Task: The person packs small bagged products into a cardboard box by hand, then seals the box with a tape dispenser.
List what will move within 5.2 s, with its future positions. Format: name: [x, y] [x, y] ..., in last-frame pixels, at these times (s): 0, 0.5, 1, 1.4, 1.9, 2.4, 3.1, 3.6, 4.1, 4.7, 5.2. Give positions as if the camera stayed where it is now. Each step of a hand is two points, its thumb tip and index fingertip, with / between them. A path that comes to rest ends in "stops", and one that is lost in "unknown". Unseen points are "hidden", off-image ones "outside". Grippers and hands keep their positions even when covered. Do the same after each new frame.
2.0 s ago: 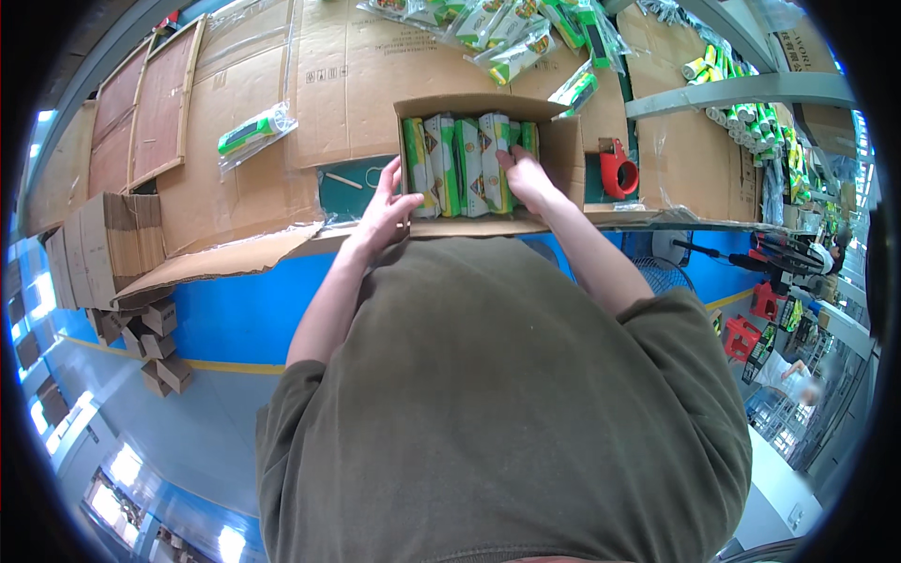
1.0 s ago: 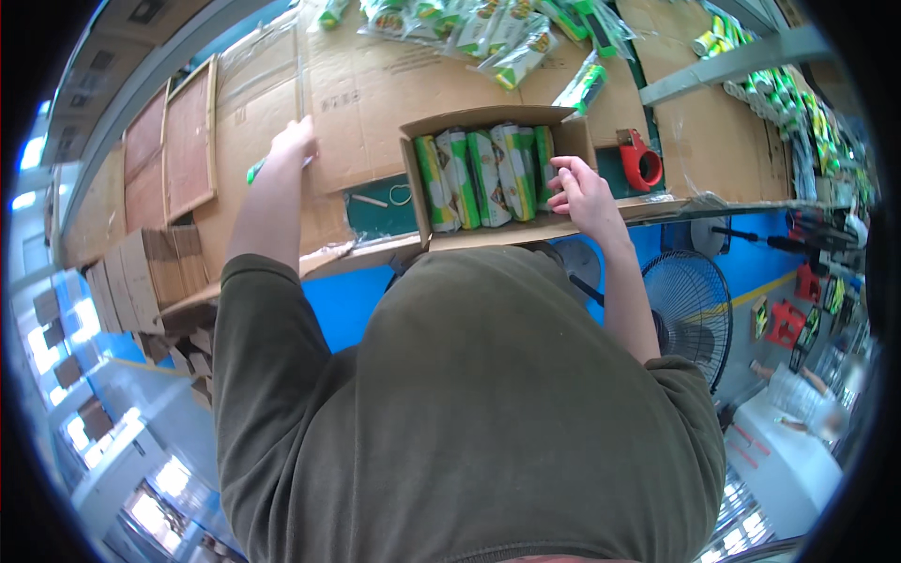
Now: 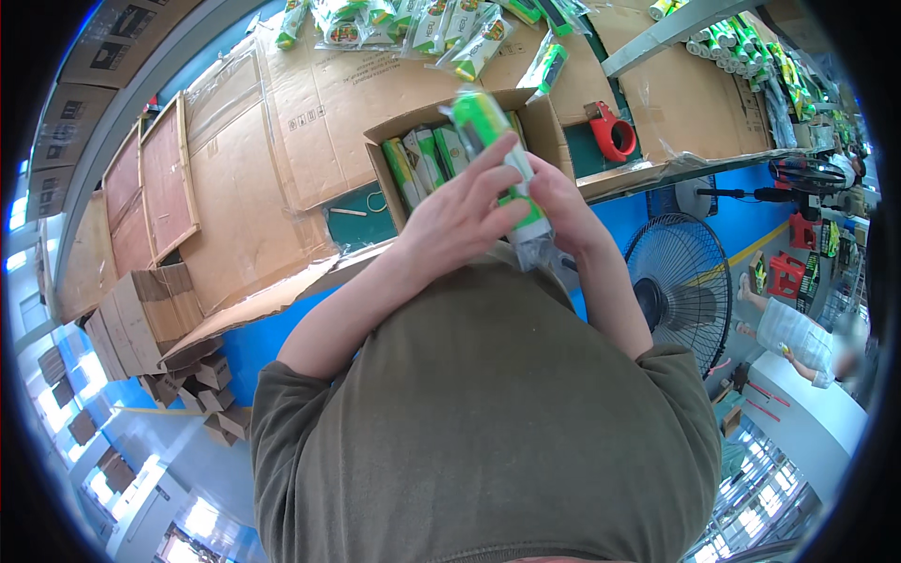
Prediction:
green and white bagged product: [501, 169] [515, 150] [509, 155] [510, 155] [501, 154] stops
green and white bagged product: [545, 68] [545, 68] [545, 68] [545, 68] [549, 80] [617, 84] [517, 155] [541, 145] [535, 148] [537, 152] [537, 155]
left hand: [498, 215]/[519, 202] [415, 197]/[374, 154] [416, 199]/[385, 156] [418, 200]/[384, 161] [404, 203]/[392, 184] [398, 193]/[366, 172] [500, 164]/[494, 138] [490, 210]/[491, 164] [518, 207]/[520, 169] stops
right hand: [521, 171]/[497, 154] [509, 156]/[521, 136] [507, 169]/[520, 144] [496, 162]/[520, 146] [536, 85]/[562, 68] [589, 87]/[600, 56] [500, 173]/[524, 139] [538, 148]/[553, 139] [533, 152]/[531, 102] [551, 178]/[519, 122] [549, 168]/[518, 117]

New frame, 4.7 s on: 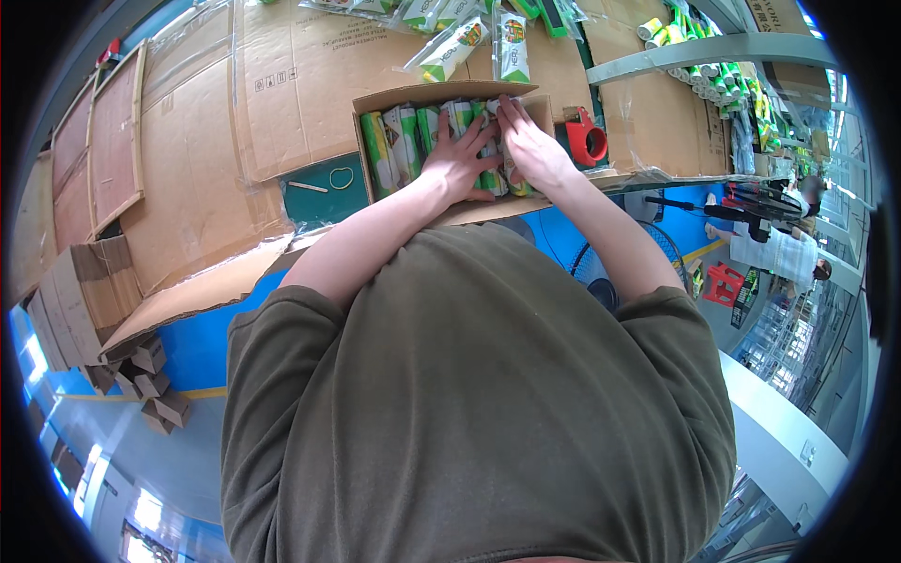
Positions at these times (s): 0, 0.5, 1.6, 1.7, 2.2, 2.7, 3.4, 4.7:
left hand: [488, 198]/[498, 158] [489, 198]/[494, 160] [483, 197]/[492, 159] [483, 196]/[492, 160] [480, 174]/[482, 135] [354, 132]/[341, 135] [397, 137]/[336, 96] [423, 150]/[401, 115]
right hand: [523, 173]/[502, 114] [523, 163]/[501, 108] [520, 162]/[504, 118] [522, 169]/[505, 124] [507, 153]/[499, 125] [545, 116]/[527, 113] [482, 144]/[507, 100] [442, 130]/[444, 109]

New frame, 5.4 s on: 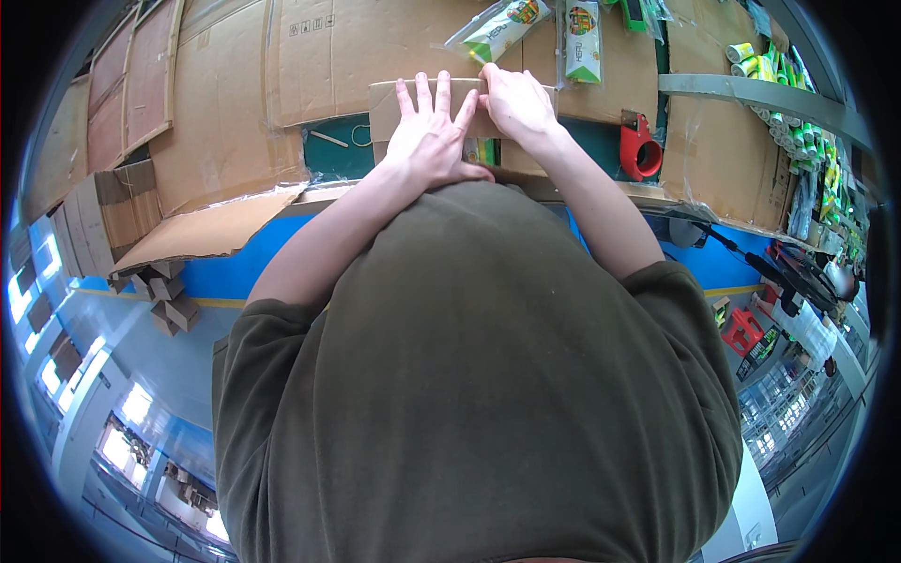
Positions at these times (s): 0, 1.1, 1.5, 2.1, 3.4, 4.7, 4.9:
red tape dispenser: [639, 149] [639, 149] [639, 149] [639, 149] [639, 149] [638, 145] [620, 131]
left hand: [486, 174]/[472, 86] [452, 121]/[459, 99] [472, 102]/[465, 73] [466, 105]/[463, 80] [473, 106]/[462, 75] stops
right hand: [478, 99]/[489, 79] [480, 105]/[491, 82] [487, 94]/[495, 75] [503, 113]/[513, 82] [504, 112]/[520, 76] [621, 144]/[635, 150] [590, 145]/[604, 128]

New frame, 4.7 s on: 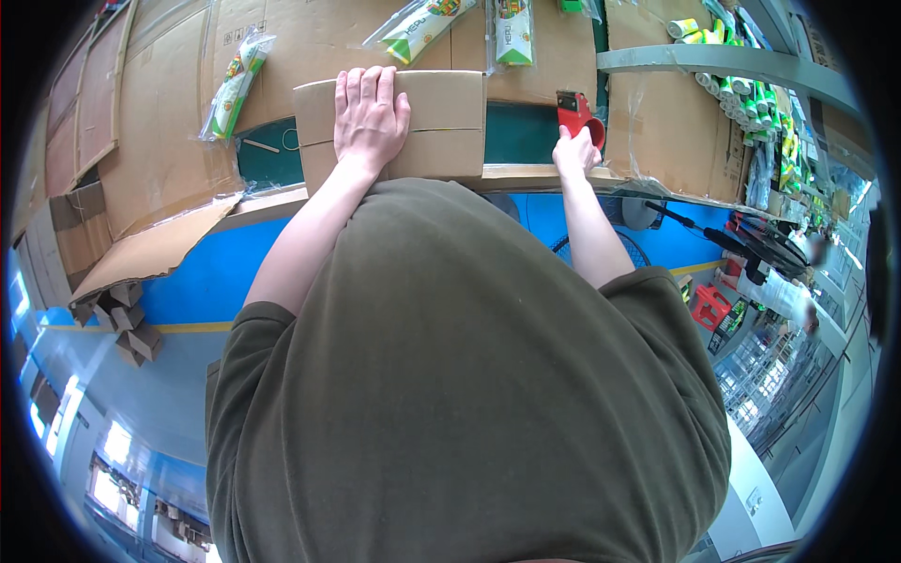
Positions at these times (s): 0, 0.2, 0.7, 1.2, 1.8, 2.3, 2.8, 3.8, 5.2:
red tape dispenser: [579, 124] [554, 106] [437, 136] [411, 140] [392, 138] [388, 144] [387, 142] [408, 141] [406, 138]
left hand: [403, 97]/[390, 67] [401, 96]/[390, 67] [399, 93]/[394, 68] [369, 105]/[377, 93] [337, 122]/[344, 130] [280, 134]/[290, 139] [320, 129]/[319, 127] [436, 72]/[443, 77] [368, 89]/[367, 87]
right hand: [562, 126]/[577, 131] [525, 127]/[539, 108] [449, 167]/[445, 150] [427, 166]/[430, 157] [398, 148]/[419, 150] [386, 145]/[421, 144] [383, 144]/[420, 143] [393, 146]/[434, 146] [405, 145]/[445, 135]

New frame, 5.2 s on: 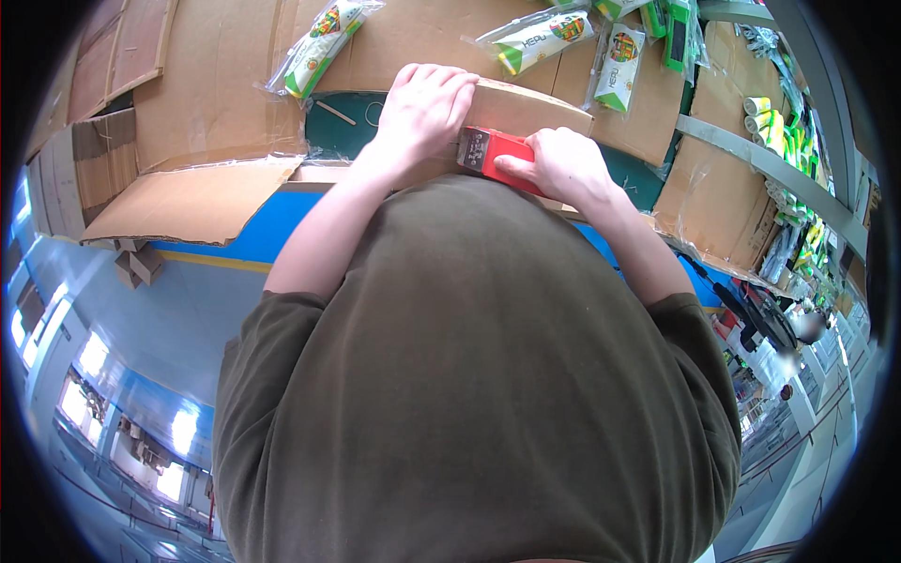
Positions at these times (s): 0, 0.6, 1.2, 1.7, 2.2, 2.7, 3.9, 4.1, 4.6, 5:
small cardboard box: [486, 142] [480, 143] [482, 142] [471, 149] [463, 135] [458, 138] [491, 145] stops
red tape dispenser: [500, 158] [515, 171] [499, 168] [468, 162] hidden hidden [614, 164] [614, 164] [608, 148] [653, 178]
left hand: [475, 96]/[469, 90] [463, 93]/[460, 78] [461, 89]/[458, 74] [462, 86]/[465, 67] [484, 106]/[490, 90] [468, 92]/[477, 70] [464, 89]/[454, 68] [472, 96]/[455, 66] [479, 133]/[476, 109] [511, 162]/[512, 156]
right hand: [499, 166]/[534, 164] [519, 175]/[546, 173] [501, 172]/[531, 157] [473, 140]/[491, 123] [478, 155]/[469, 119] [602, 194]/[608, 174] [555, 161]/[577, 143] [499, 151]/[525, 114] [580, 157]/[602, 159] [631, 177]/[632, 168]

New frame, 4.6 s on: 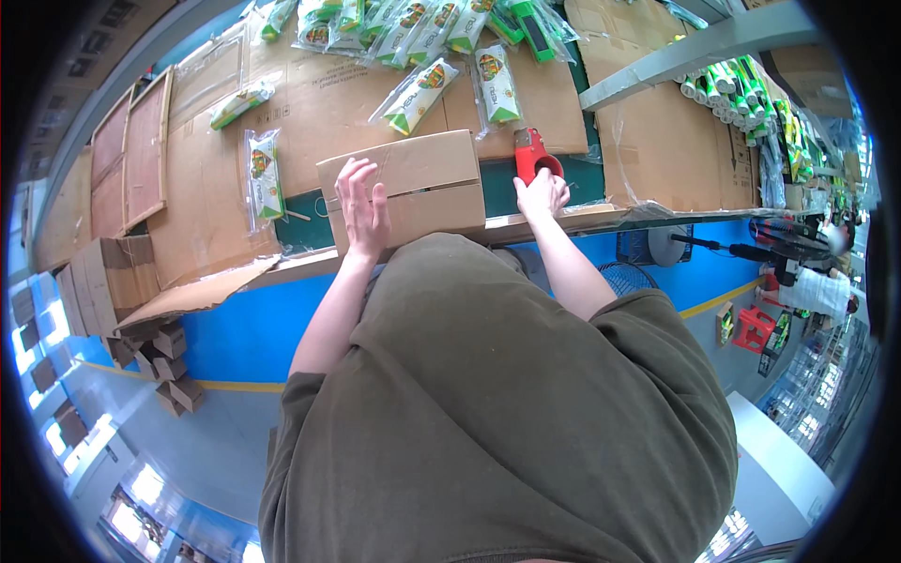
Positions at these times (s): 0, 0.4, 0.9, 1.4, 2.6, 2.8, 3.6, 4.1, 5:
red tape dispenser: [535, 159] [567, 154] [335, 263] [236, 375] [37, 185] hidden hidden hidden hidden
left hand: [383, 184]/[375, 167] [401, 190]/[404, 187] [336, 287]/[310, 256] [229, 386]/[228, 368] [127, 360]/[128, 353] [105, 344]/[106, 340] [93, 302]/[86, 291] [93, 304]/[87, 294] [91, 311]/[86, 299]
right hand: [515, 181]/[538, 172] [544, 164]/[549, 159] [345, 224]/[323, 230] [251, 369]/[255, 360] unknown

